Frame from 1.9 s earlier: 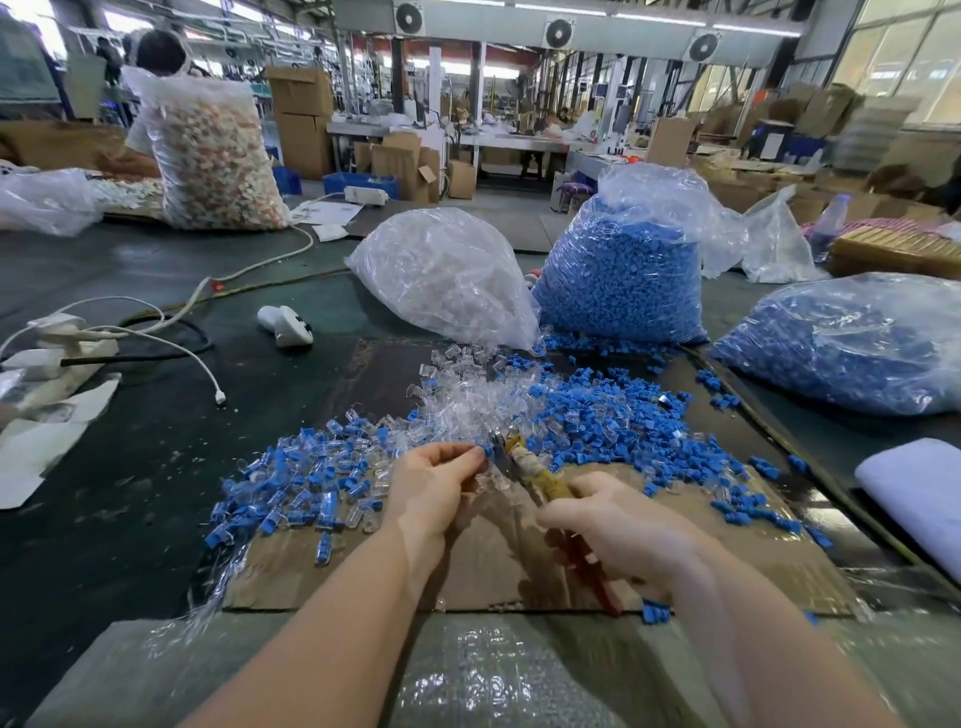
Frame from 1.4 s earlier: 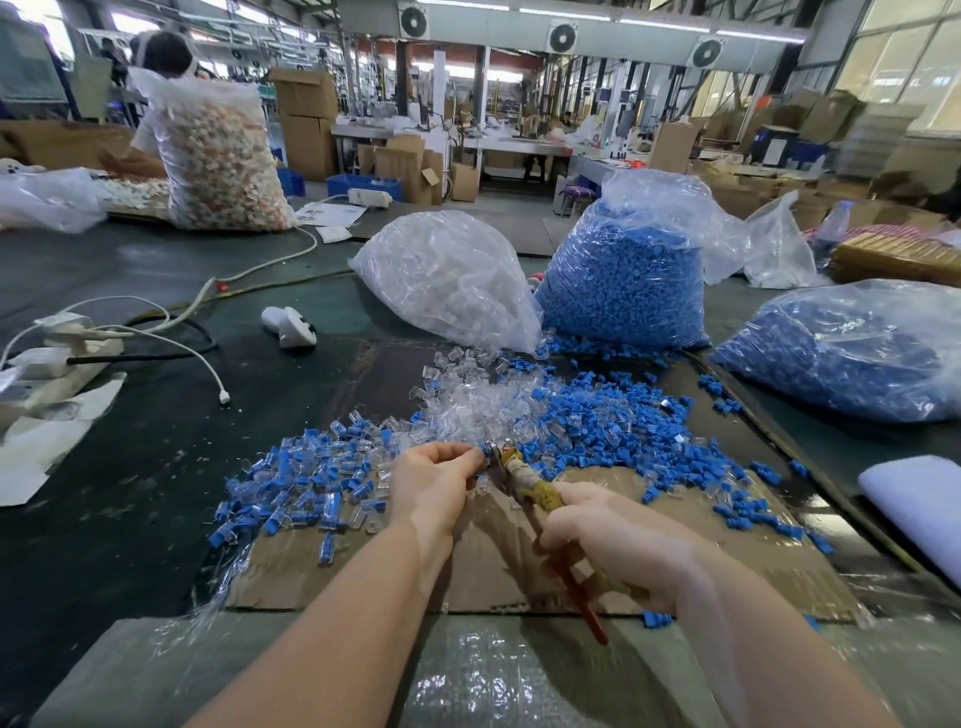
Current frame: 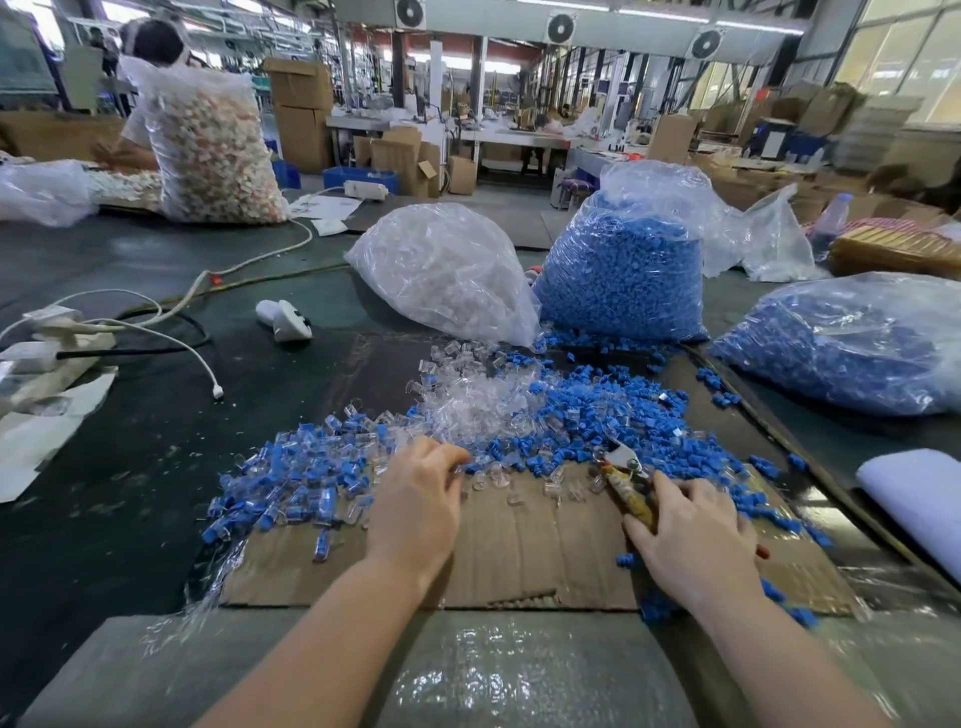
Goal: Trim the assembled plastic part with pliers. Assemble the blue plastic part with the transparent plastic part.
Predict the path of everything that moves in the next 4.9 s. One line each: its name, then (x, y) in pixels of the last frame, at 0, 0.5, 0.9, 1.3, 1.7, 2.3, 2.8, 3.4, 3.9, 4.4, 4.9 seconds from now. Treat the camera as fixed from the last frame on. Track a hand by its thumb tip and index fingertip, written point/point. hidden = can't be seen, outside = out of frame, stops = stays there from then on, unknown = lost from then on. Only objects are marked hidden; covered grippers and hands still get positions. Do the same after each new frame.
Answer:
left hand: (464, 463)/(469, 443) (534, 495)/(539, 466) (525, 494)/(524, 465) (509, 486)/(518, 463) (504, 480)/(511, 473) (502, 490)/(509, 492) (506, 492)/(514, 496) stops
right hand: (617, 500)/(652, 457) (590, 461)/(547, 436) (567, 455)/(555, 455) (569, 452)/(559, 453) (541, 461)/(535, 459) (519, 503)/(516, 493) (511, 507)/(512, 500) (506, 507)/(508, 494) (507, 511)/(506, 494) (505, 505)/(508, 493) (519, 505)/(521, 479)

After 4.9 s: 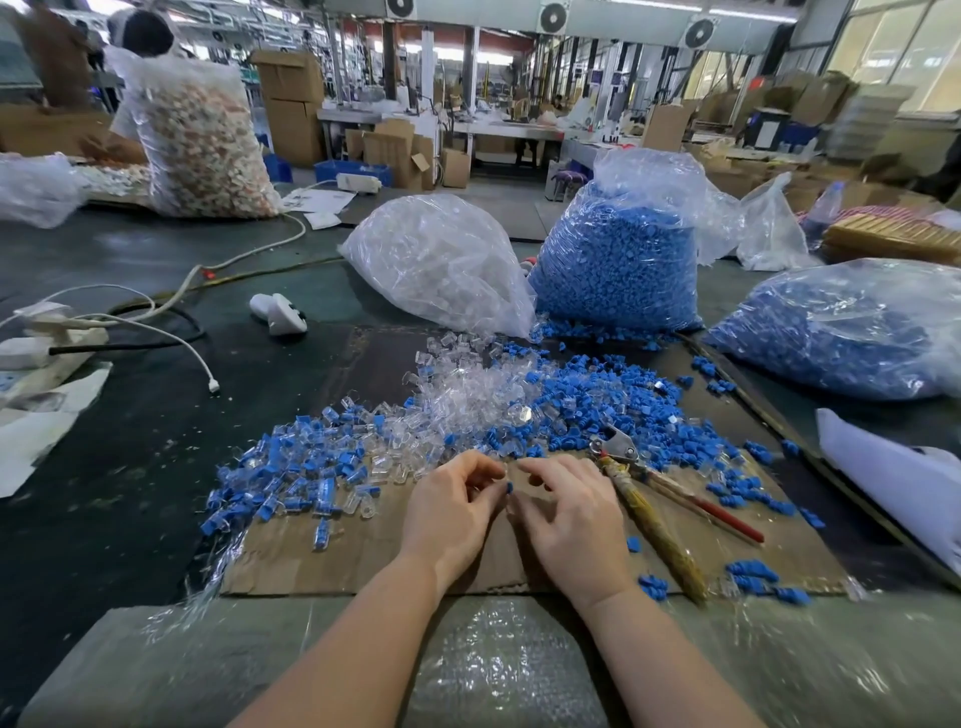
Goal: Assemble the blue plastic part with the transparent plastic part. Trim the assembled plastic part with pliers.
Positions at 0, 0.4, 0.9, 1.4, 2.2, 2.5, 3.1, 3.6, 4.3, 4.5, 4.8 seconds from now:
pliers with red and yellow handles: (640, 497) (631, 480) (585, 428) (549, 468) (564, 465) (635, 467) (641, 478) (644, 488) stops
small blue plastic part: (508, 488) (505, 483) (499, 453) (492, 438) (487, 432) hidden hidden hidden hidden hidden hidden
small transparent plastic part: (503, 482) (501, 475) (494, 449) (487, 441) (483, 435) hidden hidden hidden hidden hidden hidden
left hand: (507, 483)/(512, 477) (504, 480)/(509, 474) (496, 450)/(496, 441) (488, 444)/(490, 439) (478, 434)/(481, 430) (358, 418)/(365, 411) (495, 461)/(499, 430) (486, 465)/(501, 441) (501, 467)/(503, 443) (498, 474)/(505, 450) (496, 474)/(507, 466)
right hand: (517, 491)/(519, 466) (613, 482)/(667, 475) (574, 433)/(588, 477) (543, 512)/(540, 509) (545, 501)/(542, 497) (615, 472)/(635, 459) (625, 479)/(659, 433) (527, 439)/(523, 429) (525, 445)/(528, 443) (529, 465)/(524, 463) (537, 477)/(529, 456)

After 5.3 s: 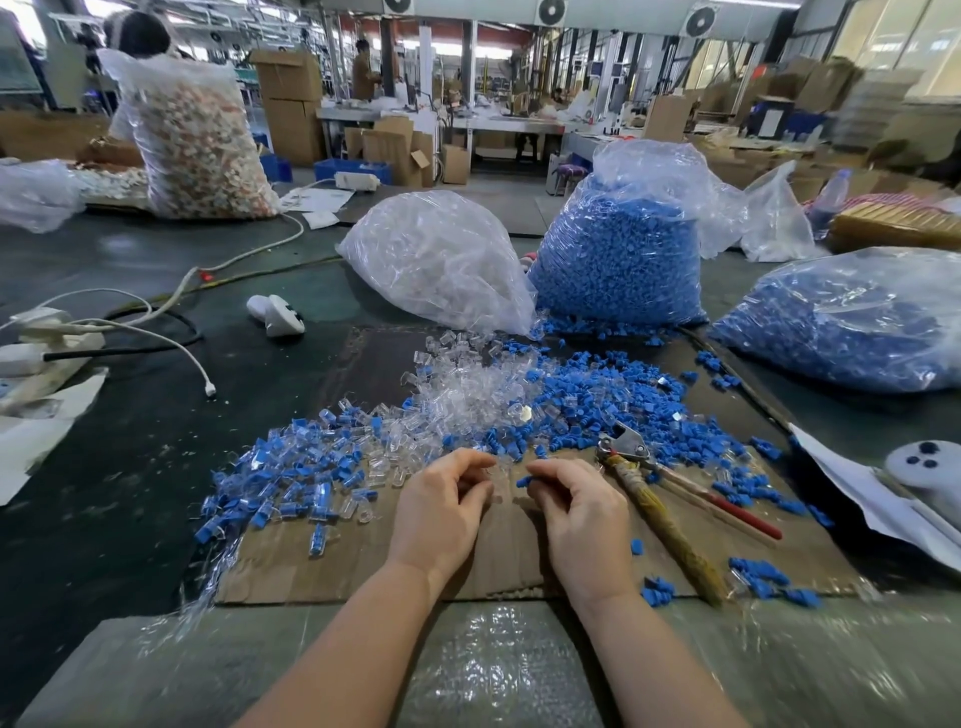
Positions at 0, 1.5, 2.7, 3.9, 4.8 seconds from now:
pliers with red and yellow handles: (647, 492) (647, 492) (644, 481) (537, 490) (642, 477)
small blue plastic part: (522, 482) (506, 487) (502, 482) (480, 444) hidden
small transparent plastic part: (494, 470) (498, 483) (499, 474) (475, 447) hidden
left hand: (488, 481)/(501, 461) (499, 481)/(512, 473) (497, 480)/(501, 474) (470, 441)/(475, 437) (324, 426)/(325, 410)
right hand: (538, 483)/(526, 467) (503, 492)/(498, 473) (635, 481)/(676, 473) (533, 515)/(527, 519) (631, 485)/(658, 457)

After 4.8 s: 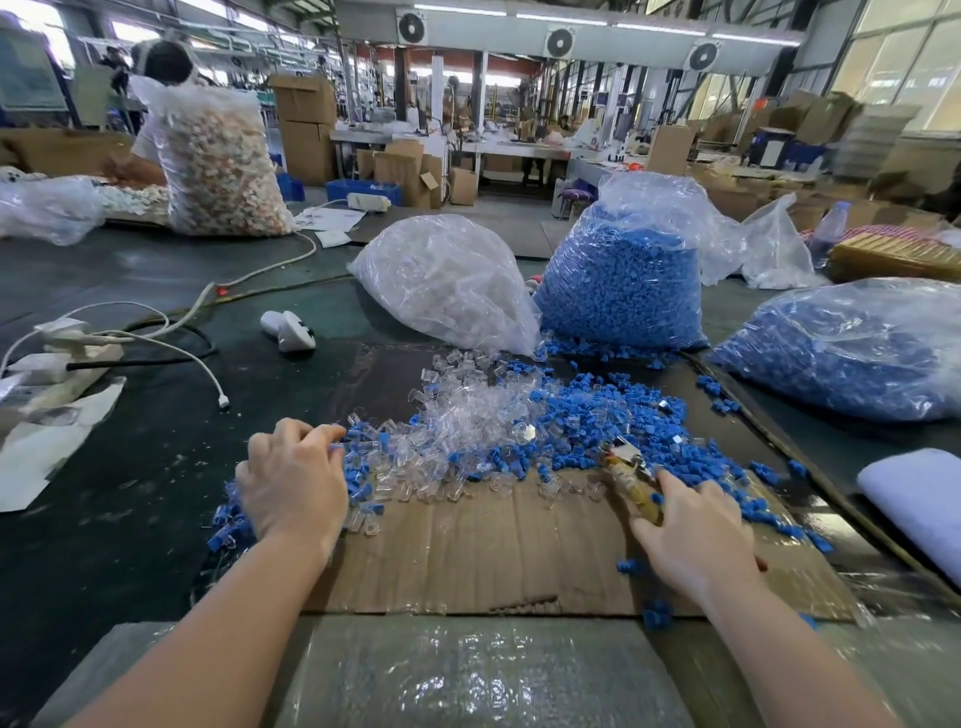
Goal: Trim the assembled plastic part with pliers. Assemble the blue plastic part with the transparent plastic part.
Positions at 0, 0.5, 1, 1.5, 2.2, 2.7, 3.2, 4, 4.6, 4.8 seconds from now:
left hand: (335, 440)/(336, 424) (479, 474)/(472, 442) (499, 495)/(504, 470) (508, 498)/(516, 478) (490, 496)/(498, 478) (494, 497)/(501, 493) stops
right hand: (632, 505)/(659, 479) (605, 488)/(631, 459) (538, 452)/(550, 463) (548, 454)/(530, 449) (527, 496)/(516, 492) (503, 503)/(515, 519) (499, 511)/(498, 488) (508, 506)/(509, 489) (623, 510)/(676, 493) (631, 505)/(667, 487)

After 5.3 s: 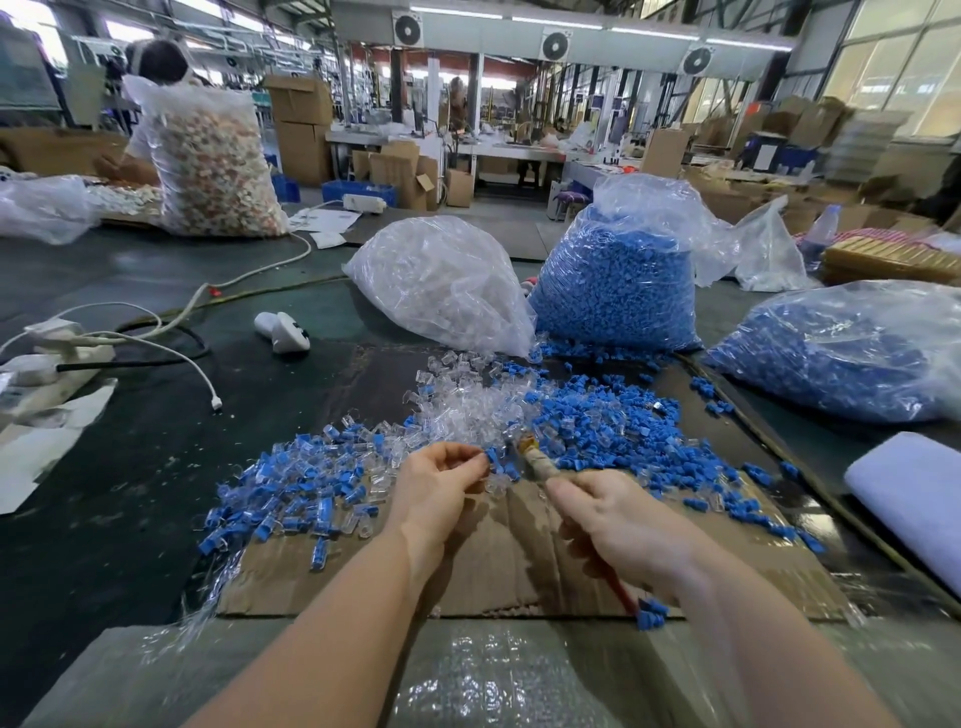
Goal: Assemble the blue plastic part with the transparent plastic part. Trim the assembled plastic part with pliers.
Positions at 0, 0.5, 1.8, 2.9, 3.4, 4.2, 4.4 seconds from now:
pliers with red and yellow handles: (551, 477) (543, 499) (629, 504) (636, 516) stops
small blue plastic part: hidden hidden hidden (511, 471) (521, 488) (514, 501) (512, 496)
left hand: (487, 462)/(487, 457) (478, 456)/(481, 453) (358, 444)/(362, 430) (478, 486)/(488, 450) (485, 493)/(494, 481) (488, 500)/(490, 480) (480, 502)/(489, 476)
right hand: (538, 484)/(548, 519) (545, 539)/(535, 535) (600, 507)/(640, 463) (519, 464)/(506, 461) (525, 486)/(512, 482) (523, 502)/(516, 501) (519, 499)/(520, 504)

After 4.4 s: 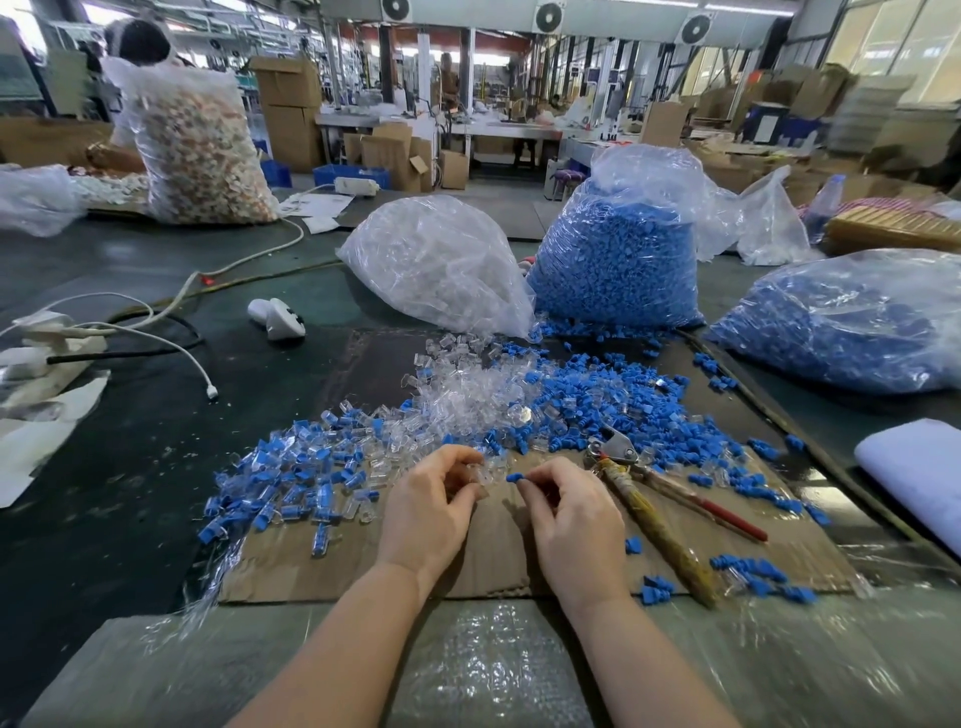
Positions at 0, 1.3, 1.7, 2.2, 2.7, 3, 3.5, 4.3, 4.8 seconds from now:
pliers with red and yellow handles: (640, 495) (640, 495) (640, 495) (640, 495) (621, 470) (628, 482) (552, 459) (543, 486) (535, 490)
small blue plastic part: (514, 477) (499, 488) (501, 490) (500, 492) (498, 491) (496, 490) (486, 449) stops
small transparent plastic part: (482, 471) (496, 479) (493, 485) (494, 488) (495, 483) (493, 482) (482, 453) stops
left hand: (481, 485)/(490, 458) (493, 488)/(500, 475) (492, 488)/(505, 480) (498, 487)/(506, 480) (496, 487)/(500, 481) (494, 486)/(498, 480) (477, 450)/(479, 445) stops
right hand: (521, 480)/(522, 486) (495, 496)/(502, 485) (496, 498)/(489, 477) (494, 498)/(493, 482) (601, 461)/(630, 452) (623, 489)/(664, 473) (544, 448)/(554, 494) (536, 530)/(532, 519) (536, 522)/(529, 521)

